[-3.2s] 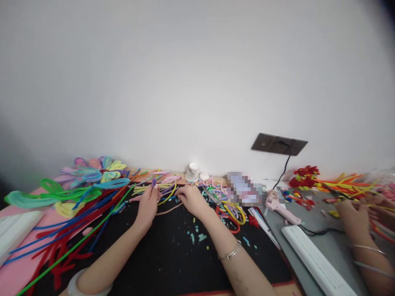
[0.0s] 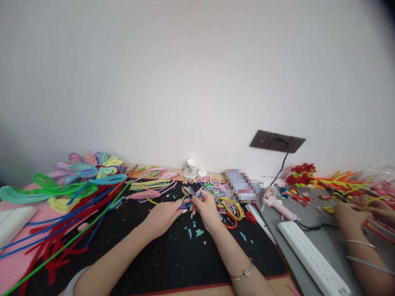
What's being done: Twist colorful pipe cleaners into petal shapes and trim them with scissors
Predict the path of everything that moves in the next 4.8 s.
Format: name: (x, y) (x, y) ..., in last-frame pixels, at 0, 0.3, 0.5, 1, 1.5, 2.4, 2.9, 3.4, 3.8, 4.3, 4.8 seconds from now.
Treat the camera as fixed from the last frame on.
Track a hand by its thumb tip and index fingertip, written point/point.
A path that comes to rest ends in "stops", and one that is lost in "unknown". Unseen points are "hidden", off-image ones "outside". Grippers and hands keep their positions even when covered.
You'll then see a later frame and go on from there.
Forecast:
left hand: (184, 209)/(182, 210) (182, 206)/(179, 210) (181, 204)/(178, 210) (181, 205)/(178, 211) (182, 206)/(179, 211) (180, 204)/(178, 210) (179, 203)/(182, 205) (181, 204)/(183, 206) (179, 203)/(177, 207) (182, 205)/(181, 209) (188, 207)/(185, 220)
right hand: (191, 196)/(196, 199) (193, 194)/(197, 198) (194, 193)/(199, 198) (191, 196)/(196, 200) (193, 194)/(198, 199) (194, 193)/(198, 198) (203, 187)/(197, 192) (195, 194)/(197, 199) (193, 196)/(195, 197) (196, 191)/(198, 196) (200, 191)/(202, 195)

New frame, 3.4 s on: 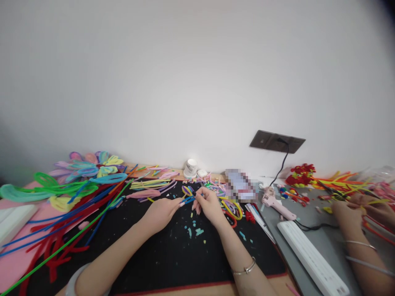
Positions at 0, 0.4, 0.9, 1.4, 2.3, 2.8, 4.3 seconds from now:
left hand: (181, 203)/(183, 205) (179, 202)/(177, 206) (182, 204)/(181, 209) (188, 206)/(185, 219) (181, 200)/(182, 210) (180, 200)/(181, 209) (183, 203)/(185, 209)
right hand: (195, 193)/(197, 198) (193, 196)/(195, 196) (196, 191)/(198, 195) (200, 190)/(202, 194) (196, 192)/(196, 190) (193, 195)/(195, 195) (189, 202)/(184, 200)

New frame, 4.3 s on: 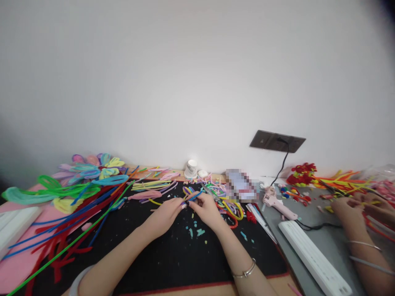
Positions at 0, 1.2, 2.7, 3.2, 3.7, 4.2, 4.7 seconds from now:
left hand: (184, 204)/(186, 210) (184, 206)/(186, 213) (184, 201)/(183, 213) (186, 206)/(185, 218) (187, 207)/(187, 217) (185, 202)/(185, 213) (187, 205)/(188, 215)
right hand: (190, 203)/(185, 200) (189, 204)/(186, 204) (191, 202)/(190, 203) (190, 204)/(193, 206) (192, 201)/(193, 204) (192, 197)/(195, 200) (194, 197)/(193, 189)

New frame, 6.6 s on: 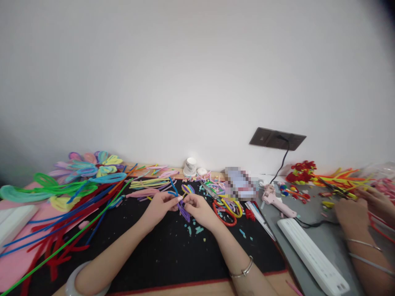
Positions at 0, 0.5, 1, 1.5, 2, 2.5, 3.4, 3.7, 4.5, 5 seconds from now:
short blue pipe cleaner: (175, 192) (174, 192) (170, 194) (171, 197) (170, 200) (172, 199) (179, 202) (181, 207) (184, 209) (185, 210)
short purple pipe cleaner: (184, 211) (181, 213) (181, 206) (184, 208) (187, 210) (185, 212) (186, 208) (188, 207) (188, 196) (187, 197)
left hand: (182, 198)/(179, 205) (183, 199)/(183, 198) (181, 196)/(179, 197) (184, 201)/(182, 200) (183, 203)/(181, 202) (184, 205)/(181, 206) (182, 200)/(187, 195) (182, 197)/(189, 199) (182, 199)/(177, 205) (182, 202)/(180, 206)
right hand: (185, 207)/(184, 206) (188, 207)/(181, 206) (180, 212)/(183, 200) (184, 207)/(182, 207) (188, 202)/(188, 206) (190, 202)/(190, 208) (189, 197)/(191, 206) (189, 197)/(190, 204) (187, 200)/(188, 200) (186, 206)/(188, 211)

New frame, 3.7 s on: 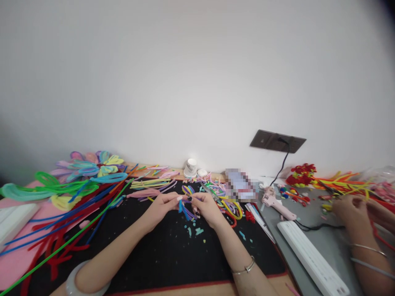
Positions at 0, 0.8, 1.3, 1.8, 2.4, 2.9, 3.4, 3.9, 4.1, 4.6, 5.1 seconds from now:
short blue pipe cleaner: (181, 207) (184, 210) (185, 211) (185, 210) (186, 206) (187, 202) (188, 202) (186, 193) (189, 195) stops
short purple pipe cleaner: (188, 208) (188, 197) (187, 198) (186, 198) (186, 197) (187, 196) (187, 197) (183, 189) (184, 191) stops
left hand: (182, 198)/(189, 200) (182, 200)/(178, 206) (182, 203)/(180, 207) (182, 205)/(180, 209) (181, 202)/(178, 209) (183, 202)/(179, 208) (183, 202)/(179, 208) (180, 194)/(178, 198) (182, 197)/(181, 200) (183, 198)/(180, 202) (183, 198)/(179, 203)
right hand: (190, 197)/(190, 205) (187, 201)/(188, 200) (186, 207)/(188, 212) (190, 205)/(186, 210) (190, 202)/(190, 205) (192, 197)/(194, 204) (194, 195)/(195, 197) (193, 195)/(193, 194) (186, 200)/(186, 200) (190, 198)/(189, 197) (189, 199)/(189, 197)

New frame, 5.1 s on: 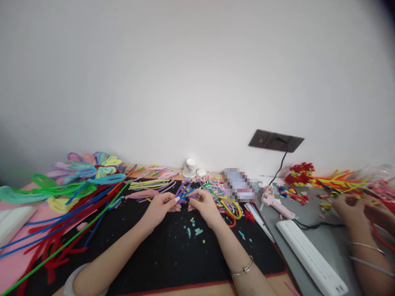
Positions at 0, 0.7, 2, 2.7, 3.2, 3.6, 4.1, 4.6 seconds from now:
short blue pipe cleaner: (187, 197) (191, 199) (187, 202) (185, 201) (188, 205) (186, 211) (186, 201) (185, 200)
short purple pipe cleaner: (183, 193) (184, 197) (187, 198) (185, 197) (186, 202) (185, 212) (185, 201) (184, 202)
left hand: (182, 198)/(178, 203) (183, 202)/(178, 208) (182, 202)/(176, 208) (183, 201)/(179, 208) (186, 212)/(180, 221) (187, 218)/(179, 227) (182, 204)/(186, 201) (181, 204)/(186, 197)
right hand: (188, 200)/(188, 198) (187, 203)/(184, 204) (198, 192)/(198, 204) (189, 198)/(189, 202) (188, 203)/(189, 205) (189, 205)/(188, 205) (192, 196)/(194, 196) (188, 198)/(188, 200)

